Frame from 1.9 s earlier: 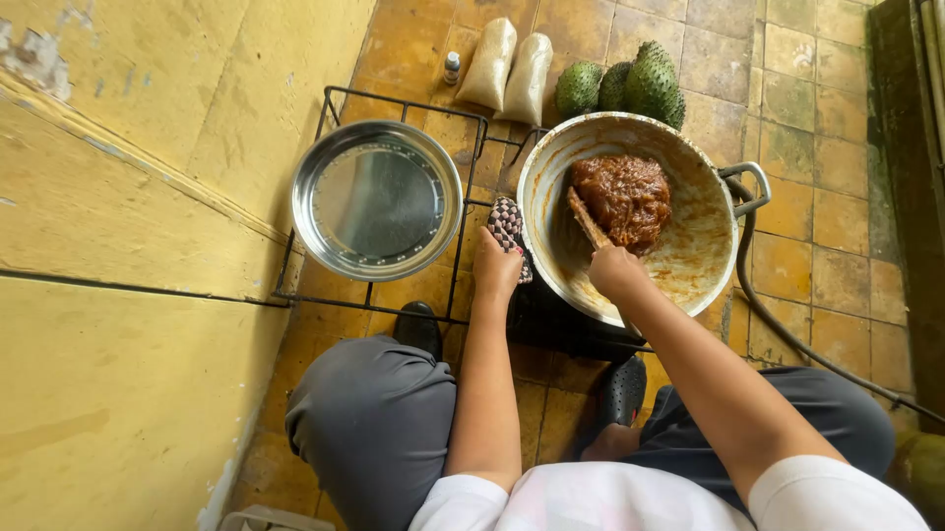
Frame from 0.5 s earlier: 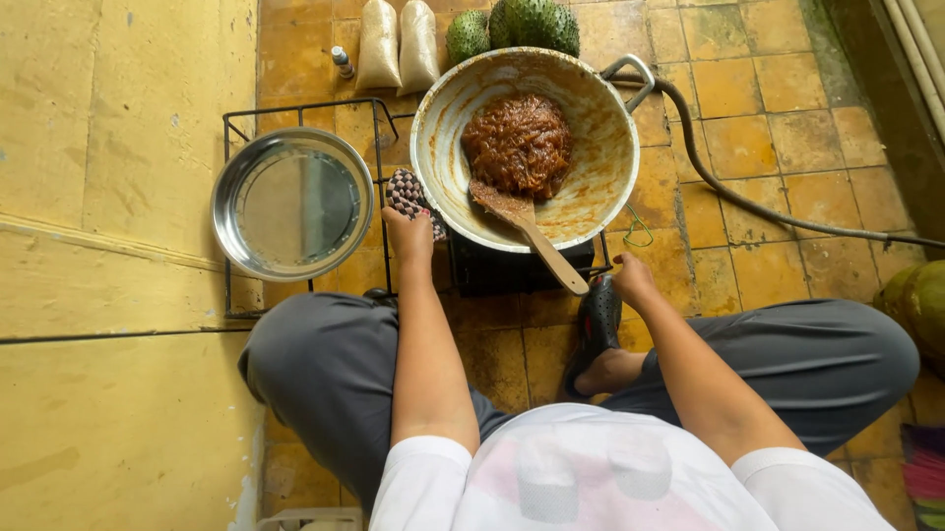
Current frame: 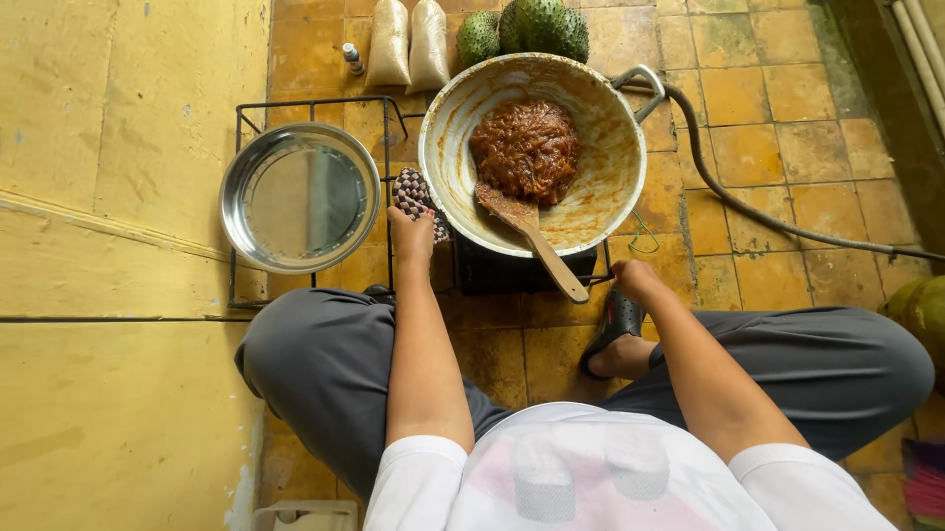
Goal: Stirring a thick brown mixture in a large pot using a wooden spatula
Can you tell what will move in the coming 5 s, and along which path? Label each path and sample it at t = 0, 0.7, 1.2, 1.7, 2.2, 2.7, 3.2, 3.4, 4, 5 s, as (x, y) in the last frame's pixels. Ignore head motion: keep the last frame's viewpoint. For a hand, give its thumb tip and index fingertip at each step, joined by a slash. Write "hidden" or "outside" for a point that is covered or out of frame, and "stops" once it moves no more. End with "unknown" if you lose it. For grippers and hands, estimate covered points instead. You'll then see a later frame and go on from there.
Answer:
wooden spatula: (532, 235) (532, 235) (559, 202) (656, 176) (606, 117) (543, 136) (554, 162) (598, 128) (639, 118) (540, 227)
lump of thick brown mixture: (526, 150) (526, 150) (523, 155) (525, 163) (512, 168) (488, 176) (502, 189) (488, 189) (495, 188) (498, 166)
left hand: (426, 215)/(407, 211) (434, 227)/(413, 221) (437, 222)/(413, 217) (434, 226)/(394, 218) (431, 237)/(404, 228) (436, 229)/(412, 225) (433, 224)/(411, 218) (427, 227)/(405, 216) (430, 226)/(396, 214) (435, 228)/(409, 220)
right hand: (613, 279)/(609, 270) (606, 278)/(590, 283) (596, 215)/(587, 214) (697, 176)/(701, 199) (630, 128)/(614, 101) (581, 137)/(568, 128) (587, 167)/(585, 167) (627, 127)/(621, 125) (669, 104)/(675, 129) (541, 238)/(559, 243)

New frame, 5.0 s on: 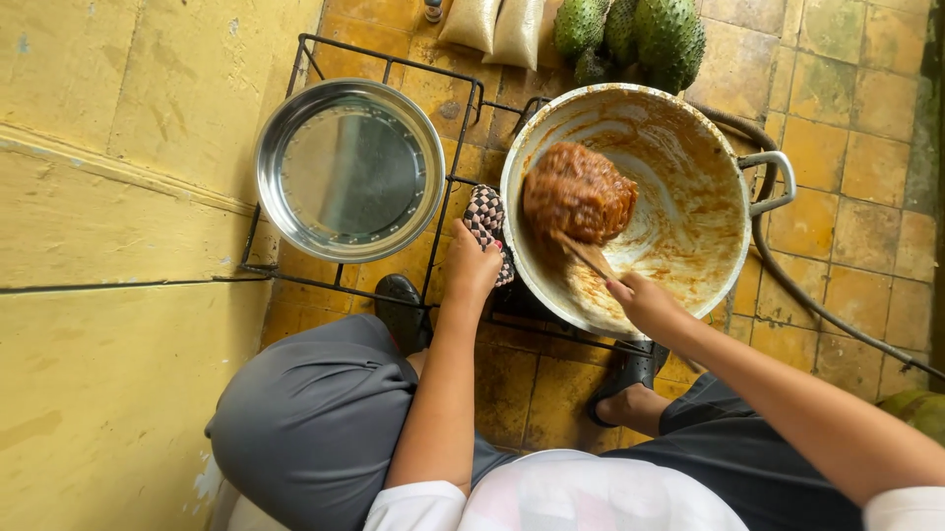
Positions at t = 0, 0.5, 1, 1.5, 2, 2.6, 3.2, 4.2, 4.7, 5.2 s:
wooden spatula: (605, 274) (665, 247) (714, 281) (655, 287) (650, 287) (672, 311) (587, 188) (650, 289) (664, 300) (696, 306)
lump of thick brown mixture: (579, 195) (629, 186) (629, 218) (622, 207) (626, 209) (626, 205) (626, 205) (619, 210) stops
right hand: (602, 285)/(614, 289) (673, 250)/(645, 256) (738, 288)/(692, 306) (669, 289)/(638, 306) (660, 281)/(635, 308) (701, 322)/(702, 320) (572, 194)/(570, 219) (665, 295)/(648, 305) (676, 313)/(662, 325) (715, 329)/(703, 347)

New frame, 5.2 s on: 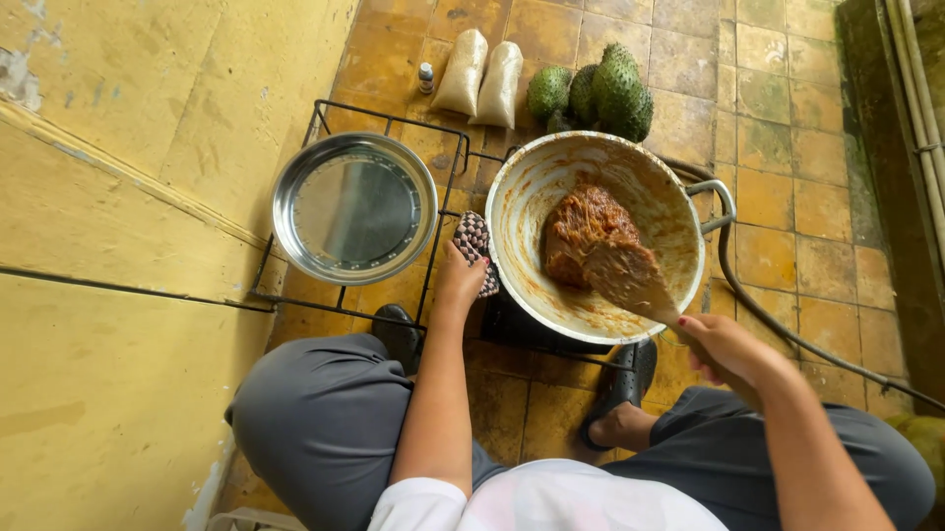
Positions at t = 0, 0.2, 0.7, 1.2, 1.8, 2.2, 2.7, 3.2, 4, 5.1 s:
wooden spatula: (664, 310) (663, 297) (664, 309) (729, 296) (697, 231) (614, 187) (615, 250) (655, 233) (704, 245) (621, 249)
lump of thick brown mixture: (586, 233) (584, 233) (590, 234) (589, 234) (586, 232) (575, 235) (571, 251) (570, 254) (574, 253) (581, 212)
right hand: (683, 328)/(675, 347) (677, 302)/(681, 329) (685, 317)/(685, 340) (748, 294)/(774, 329) (720, 244)/(719, 231) (639, 199)/(637, 192) (639, 267)/(642, 267) (703, 228)/(704, 228) (713, 256)/(723, 239) (629, 249)/(607, 260)

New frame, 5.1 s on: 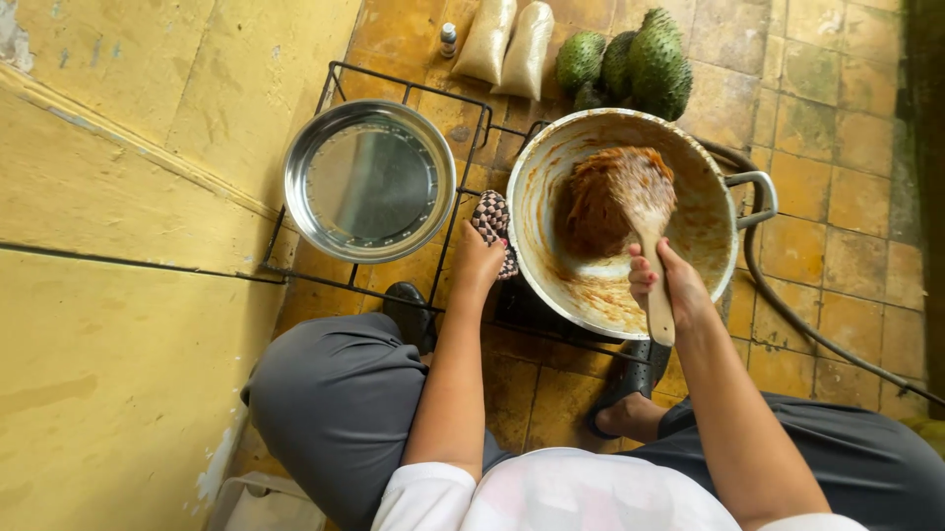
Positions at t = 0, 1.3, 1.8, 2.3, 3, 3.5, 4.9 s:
wooden spatula: (650, 239) (724, 297) (680, 276) (717, 288) (716, 300) (717, 303) (723, 307)
lump of thick brown mixture: (610, 198) (614, 218) (623, 217) stops
right hand: (658, 238)/(633, 249) (734, 309)/(715, 335) (697, 302)/(721, 306) (733, 315)/(755, 329) (724, 322)/(739, 320) (725, 323)/(734, 317) (727, 330)/(743, 315)

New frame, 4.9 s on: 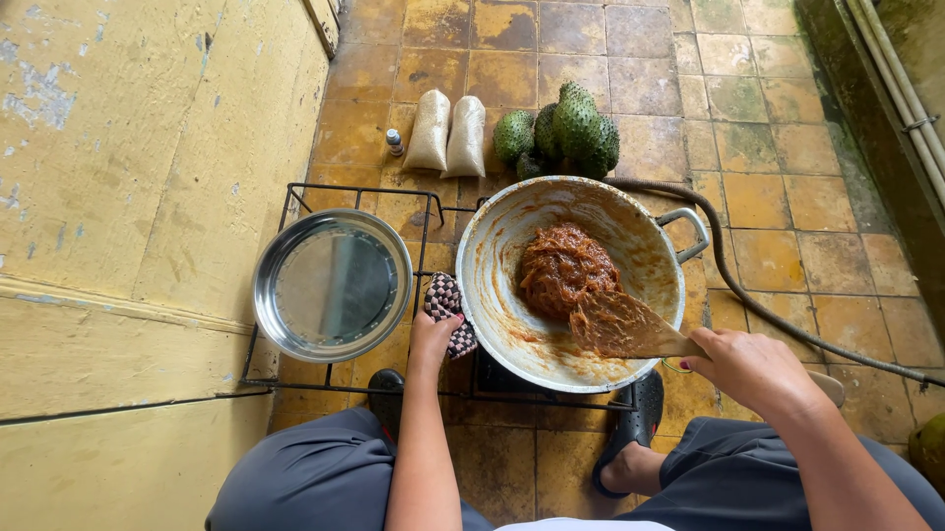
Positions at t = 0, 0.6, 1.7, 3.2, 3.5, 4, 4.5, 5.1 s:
wooden spatula: (676, 342) (677, 345) (609, 288) (628, 279) (611, 293) (707, 278) (625, 334) (586, 275)
lump of thick brown mixture: (565, 270) (565, 270) (556, 270) (544, 279) (547, 277) (550, 278) (549, 272) (559, 238)
right hand: (685, 365)/(698, 347) (687, 366)/(692, 340) (629, 300)/(632, 298) (656, 288)/(632, 289) (630, 296)/(640, 317) (719, 287)/(738, 288) (631, 347)/(638, 339) (599, 272)/(576, 284)

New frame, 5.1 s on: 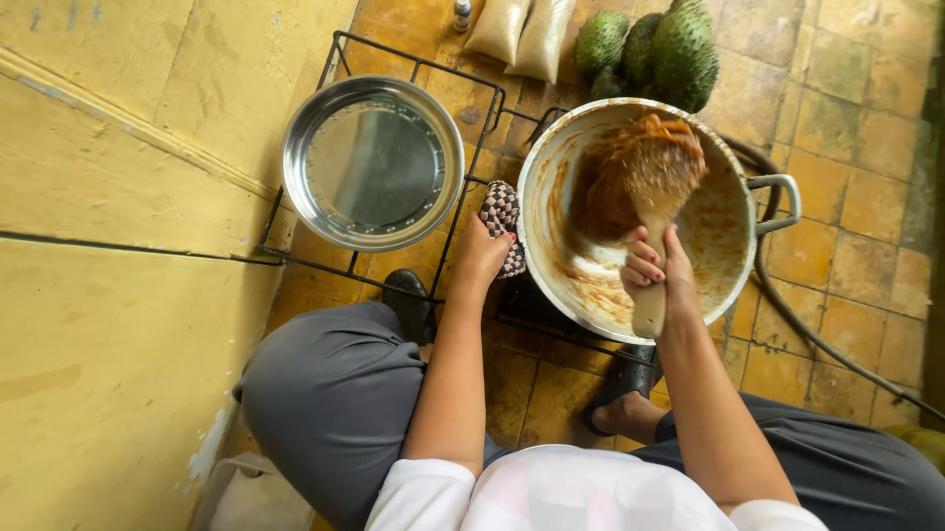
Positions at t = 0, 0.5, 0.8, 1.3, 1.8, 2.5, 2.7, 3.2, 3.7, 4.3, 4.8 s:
wooden spatula: (656, 221) (703, 307) (742, 295) (707, 328) (778, 265) (749, 248) (732, 259) (785, 287) (690, 318) (587, 226) (653, 283)
lump of thick brown mixture: (635, 174) (642, 208) (637, 212) (626, 219) (625, 221) (610, 218) (612, 215) (614, 217) (614, 217) (623, 199) (610, 221)
right hand: (670, 222)/(643, 229) (718, 306)/(685, 313) (760, 302)/(714, 310) (718, 324)/(685, 353) (777, 277)/(799, 271) (753, 265)/(775, 262) (731, 273)/(757, 265) (788, 296)/(816, 312) (705, 332)/(710, 322) (580, 242)/(584, 250) (664, 284)/(637, 298)

